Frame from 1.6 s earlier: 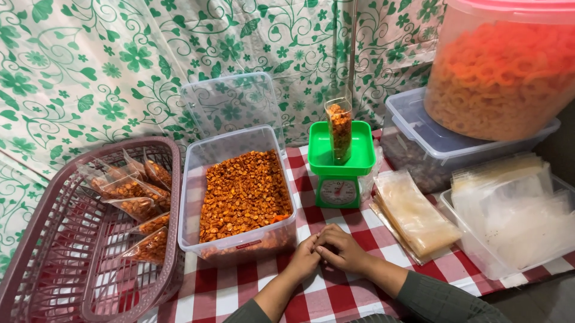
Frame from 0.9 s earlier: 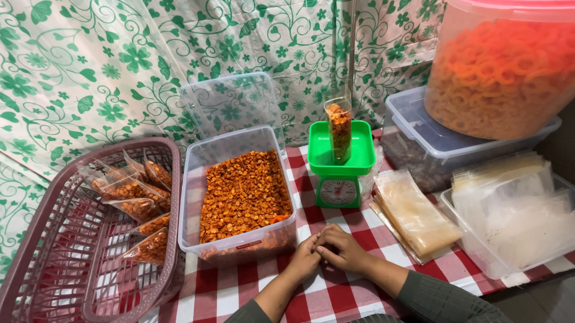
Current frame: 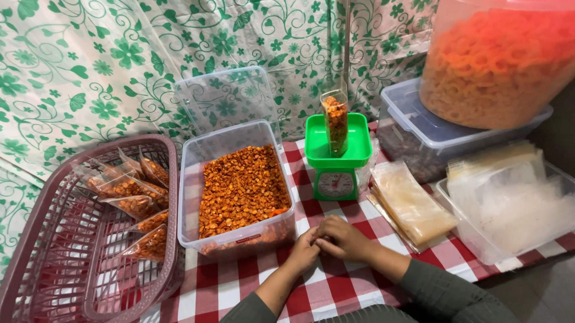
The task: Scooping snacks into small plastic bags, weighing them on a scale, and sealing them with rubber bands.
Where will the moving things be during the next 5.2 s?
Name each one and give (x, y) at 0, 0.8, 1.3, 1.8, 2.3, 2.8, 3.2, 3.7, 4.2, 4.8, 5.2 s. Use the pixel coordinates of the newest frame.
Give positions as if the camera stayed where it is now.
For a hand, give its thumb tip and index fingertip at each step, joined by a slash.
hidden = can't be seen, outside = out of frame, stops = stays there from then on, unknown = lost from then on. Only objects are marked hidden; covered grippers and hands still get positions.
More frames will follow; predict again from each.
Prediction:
clear plastic bag of orange snacks: (336, 123) (336, 120) (343, 159) (320, 226) (328, 237) (332, 226) (335, 225) stops
left hand: (324, 241)/(329, 231) (337, 253)/(333, 259) (328, 249)/(316, 214) (330, 234)/(322, 212) (325, 232)/(325, 219) (325, 219)/(325, 212) (328, 217)/(328, 220) stops
right hand: (316, 242)/(318, 239) (315, 124)/(341, 87) (324, 157)/(344, 115) (319, 260)/(323, 209) (328, 237)/(326, 221) (331, 217)/(331, 211) (334, 222)/(337, 212) stops

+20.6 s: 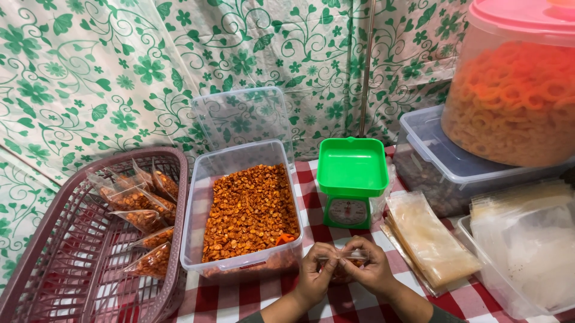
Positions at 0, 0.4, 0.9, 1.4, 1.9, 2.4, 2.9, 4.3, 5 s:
clear plastic bag of orange snacks: (341, 265) (341, 265) (341, 265) (341, 265) (341, 265) (343, 265) (341, 269) (324, 292) (350, 150)
left hand: (334, 259)/(334, 259) (334, 259)/(334, 259) (334, 259)/(334, 259) (334, 259)/(334, 260) (334, 259)/(334, 260) (333, 259)/(334, 259) (324, 263)/(333, 261) (305, 306)/(297, 279) (294, 312)/(297, 300)
right hand: (340, 259)/(345, 254) (340, 260)/(345, 254) (340, 259)/(345, 255) (340, 259)/(345, 255) (340, 259)/(345, 255) (341, 260)/(346, 253) (356, 260)/(358, 252) (334, 274)/(334, 276) (359, 125)/(364, 119)

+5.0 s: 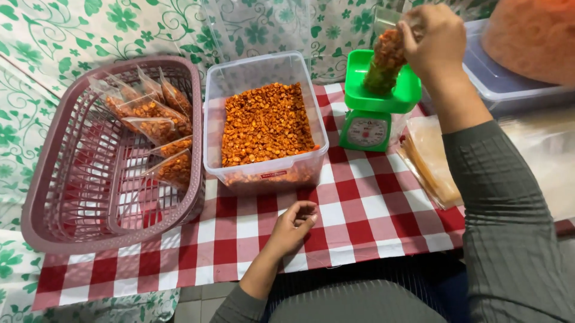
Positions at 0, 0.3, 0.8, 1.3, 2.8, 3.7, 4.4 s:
clear plastic bag of orange snacks: (386, 56) (388, 54) (385, 52) (381, 52) (129, 180) (166, 202) (173, 184)
left hand: (314, 217)/(316, 208) (315, 216)/(316, 207) (315, 216)/(317, 208) (313, 216)/(316, 208) (305, 226)/(308, 216) (309, 223)/(312, 214) (310, 223)/(311, 214)
right hand: (402, 24)/(410, 15) (395, 34)/(422, 11) (398, 42)/(443, 9) (391, 21)/(393, 21) (138, 146)/(133, 163) (165, 196)/(153, 195) (163, 180)/(163, 176)

